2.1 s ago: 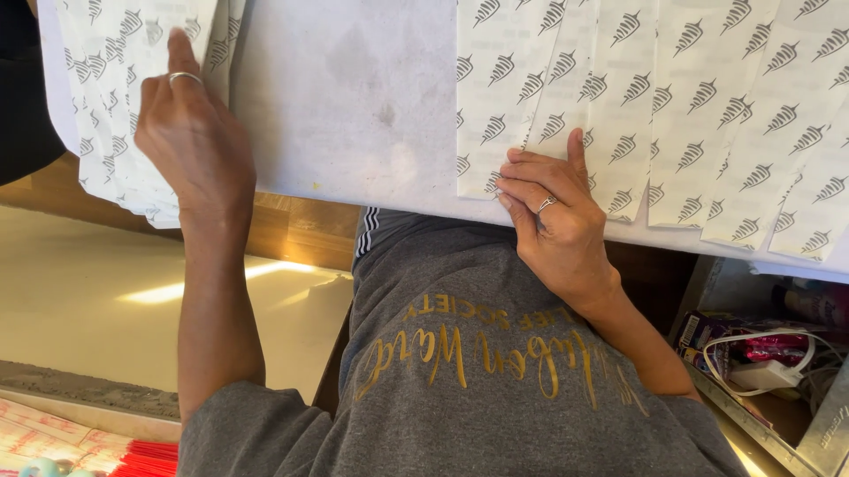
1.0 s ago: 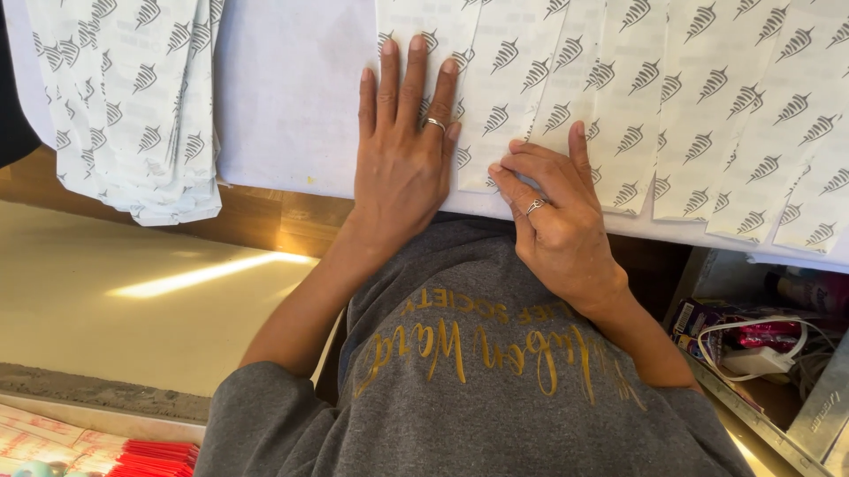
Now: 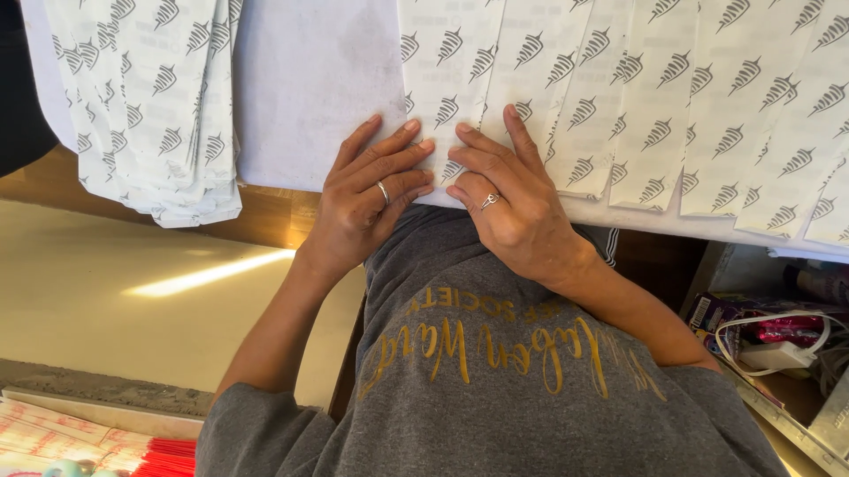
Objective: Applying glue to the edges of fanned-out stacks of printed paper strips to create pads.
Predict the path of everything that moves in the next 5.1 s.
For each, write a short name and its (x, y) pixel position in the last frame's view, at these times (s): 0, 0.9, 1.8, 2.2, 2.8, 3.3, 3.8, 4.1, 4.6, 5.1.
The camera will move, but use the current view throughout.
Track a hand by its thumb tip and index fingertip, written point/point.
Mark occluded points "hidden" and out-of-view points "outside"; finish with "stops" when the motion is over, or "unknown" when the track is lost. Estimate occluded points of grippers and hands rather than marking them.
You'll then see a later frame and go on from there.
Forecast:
printed white paper strip: (447, 72) (450, 31) stops
printed white paper strip: (175, 64) (173, 48) (345, 42) (367, 41) (365, 42) (367, 35) (367, 32) (368, 15) stops
printed white paper strip: hidden hidden (158, 39) (158, 39) (158, 39) (158, 39) (158, 39) (158, 39) outside outside
left hand: (429, 185)/(430, 180) (233, 86)/(170, 53) (375, 110)/(335, 76) (394, 130)/(374, 82) (352, 177)/(351, 154) (363, 169)/(357, 162) (365, 156)/(354, 150) (290, 129)/(300, 113) (186, 71)/(113, 38) (193, 69)/(152, 78)
right hand: (447, 178)/(463, 190) (456, 173)/(450, 163) (458, 176)/(452, 167) (462, 175)/(444, 166) (374, 172)/(382, 167) (373, 169)/(382, 166) (379, 161)/(380, 155) (380, 162)/(375, 154) (391, 153)/(371, 152) (386, 165)/(368, 151)

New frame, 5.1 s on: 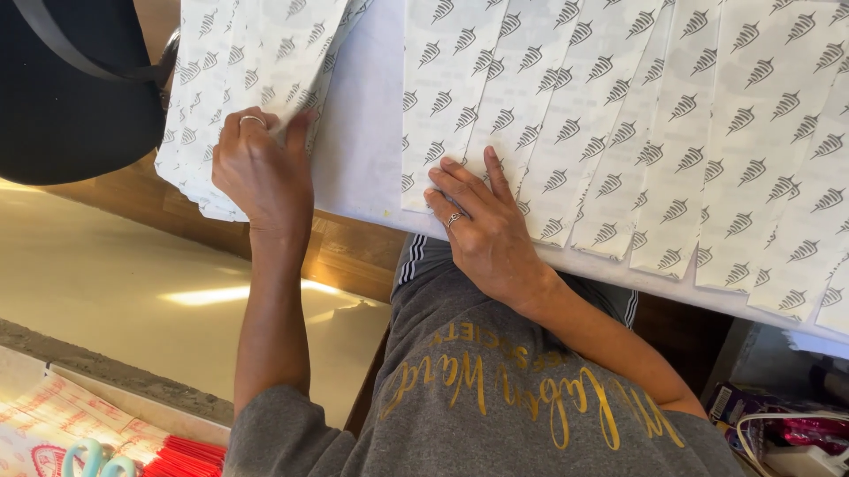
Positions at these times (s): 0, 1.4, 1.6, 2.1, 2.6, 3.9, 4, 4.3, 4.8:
printed white paper strip: (292, 56) (377, 94) (382, 95) (384, 97) (386, 99) (373, 60) stops
left hand: (298, 116)/(268, 119) (352, 200)/(349, 182) (356, 202)/(356, 180) (358, 202)/(360, 188) (359, 188)/(355, 189) (531, 190)/(543, 195) (606, 202)/(611, 208) outside (834, 321)/outside
right hand: (440, 208)/(427, 195) (371, 210)/(372, 190) (369, 210)/(373, 192) (370, 208)/(377, 194) (378, 196)/(383, 196) outside outside outside outside

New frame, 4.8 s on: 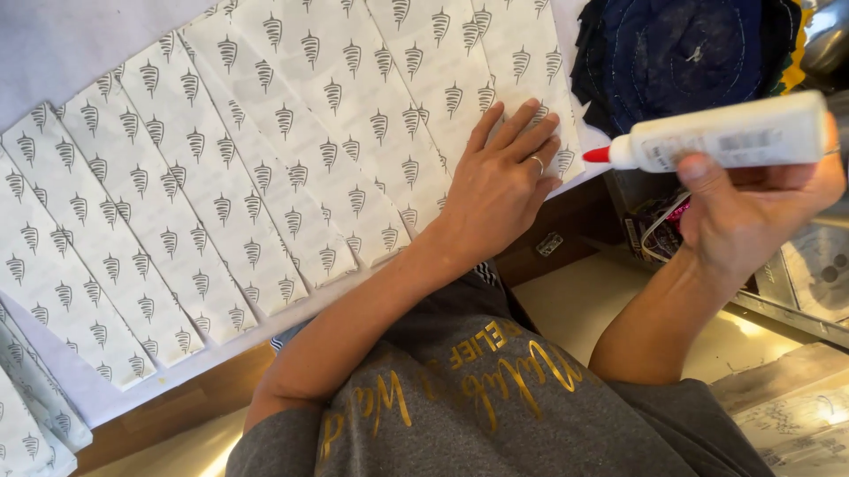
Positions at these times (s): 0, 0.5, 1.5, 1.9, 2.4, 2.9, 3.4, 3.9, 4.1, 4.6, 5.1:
white glue bottle with red tip: (716, 138) (697, 152) (668, 156) (638, 162) (675, 158) (596, 183) (635, 181) (618, 175) (640, 172) (548, 193) (502, 209)
left hand: (553, 175)/(554, 141) (548, 202)/(556, 141) (522, 161)/(555, 139) (524, 159)/(553, 139) (489, 181)/(486, 182) (497, 233)/(494, 177) (494, 206)/(494, 178) (467, 193)/(496, 171) (473, 194)/(497, 173) (444, 233)/(437, 207) (450, 234)/(439, 210)
right hand: (694, 158)/(795, 128) (665, 175)/(728, 147) (648, 178)/(700, 146) (630, 184)/(674, 144) (666, 178)/(735, 156) (578, 209)/(620, 172) (614, 204)/(648, 172) (604, 200)/(637, 168) (633, 190)/(706, 162) (543, 215)/(571, 176) (491, 230)/(500, 194)

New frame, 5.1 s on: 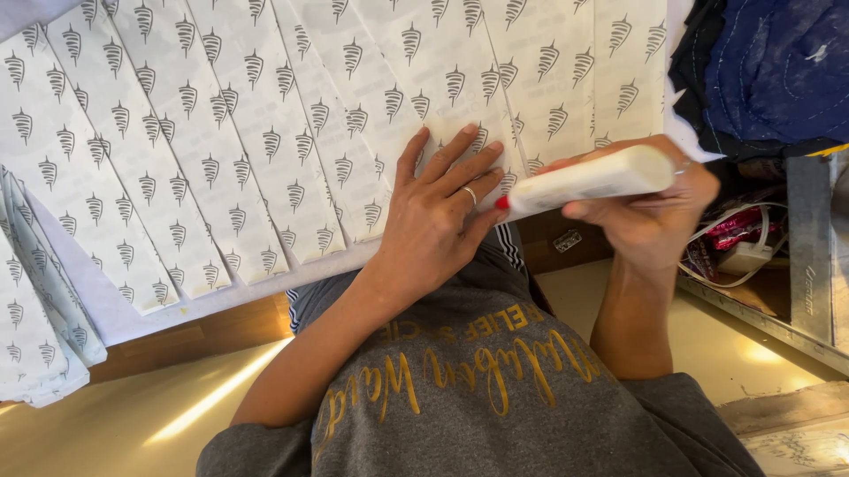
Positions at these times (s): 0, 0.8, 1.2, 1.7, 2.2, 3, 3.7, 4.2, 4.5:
white glue bottle with red tip: (590, 180) (639, 171) (654, 170) (668, 164) (616, 167) (597, 174) (483, 206) (533, 195) (507, 200)
left hand: (505, 204)/(499, 177) (470, 191)/(498, 177) (458, 201)/(487, 193) (491, 183)/(502, 135) (421, 195)/(422, 168) (417, 205)/(416, 186) (447, 240)/(422, 183) (427, 212)/(421, 187) (404, 204)/(420, 184)
right hand: (559, 205)/(575, 168) (618, 200)/(653, 155) (641, 196)/(712, 158) (659, 186)/(734, 161) (608, 193)/(658, 149) (583, 201)/(619, 151) (463, 236)/(474, 193) (512, 220)/(538, 178) (489, 227)/(511, 182)

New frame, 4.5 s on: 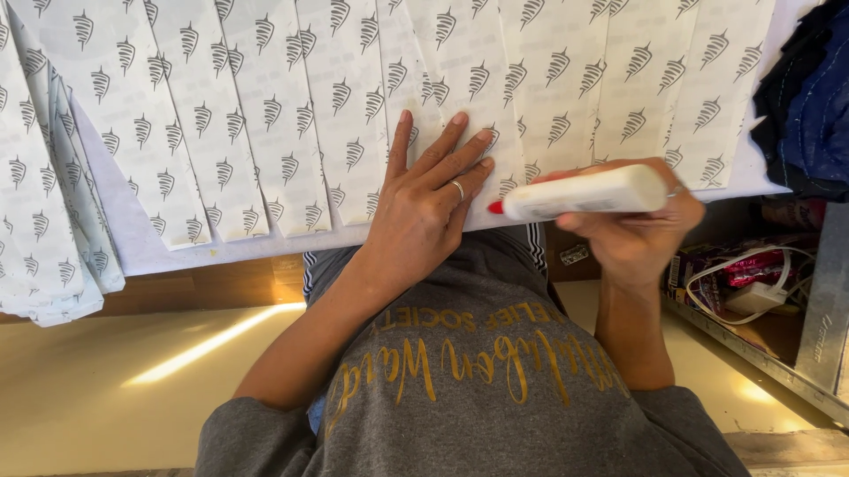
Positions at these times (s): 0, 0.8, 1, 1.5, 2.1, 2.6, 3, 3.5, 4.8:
white glue bottle with red tip: (584, 193) (599, 178) (539, 185) (516, 183) (507, 188) (479, 187) (393, 201) (447, 189) (316, 207)
left hand: (471, 181)/(493, 164) (420, 188)/(414, 184) (427, 212)/(417, 186) (426, 217)/(415, 183) (394, 198)/(416, 181) (345, 205)/(343, 197) (361, 234)/(347, 190) (351, 214)/(346, 194) (288, 250)/(267, 207)
right hand: (560, 218)/(591, 177) (582, 205)/(613, 165) (515, 212)/(545, 168) (489, 208)/(519, 167) (485, 211)/(515, 169) (460, 213)/(486, 170) (374, 227)/(393, 186) (424, 213)/(455, 176) (307, 236)/(324, 192)

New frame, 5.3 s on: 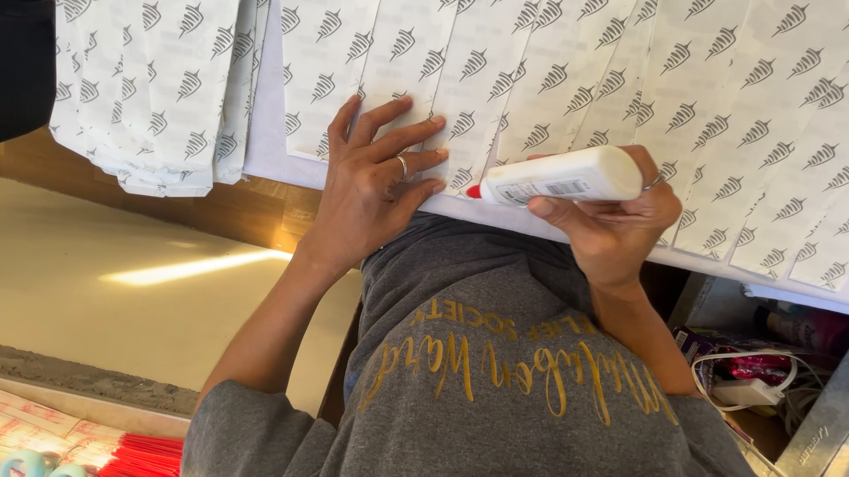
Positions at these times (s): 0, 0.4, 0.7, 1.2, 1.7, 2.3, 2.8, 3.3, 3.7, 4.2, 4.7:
white glue bottle with red tip: (560, 178) (510, 173) (566, 176) (429, 148) (468, 151) (477, 145) (365, 118) (288, 112) (330, 120) (339, 120) outside
left hand: (446, 179)/(445, 160) (425, 165)/(446, 157) (389, 148)/(405, 137) (377, 183)/(378, 146) (379, 161)/(376, 146) (353, 147)/(373, 139) (301, 152)/(294, 128) (294, 167)/(289, 128) (302, 146)/(294, 127) (261, 141)/(293, 123) (365, 114)/(392, 112)
right hand: (529, 195)/(573, 168) (487, 193)/(528, 161) (540, 191)/(587, 166) (412, 173)/(444, 133) (448, 173)/(489, 143) (460, 163)/(495, 136) (354, 148)/(385, 107) (281, 143)/(311, 105) (322, 150)/(349, 103) (332, 145)/(355, 100) (842, 204)/outside

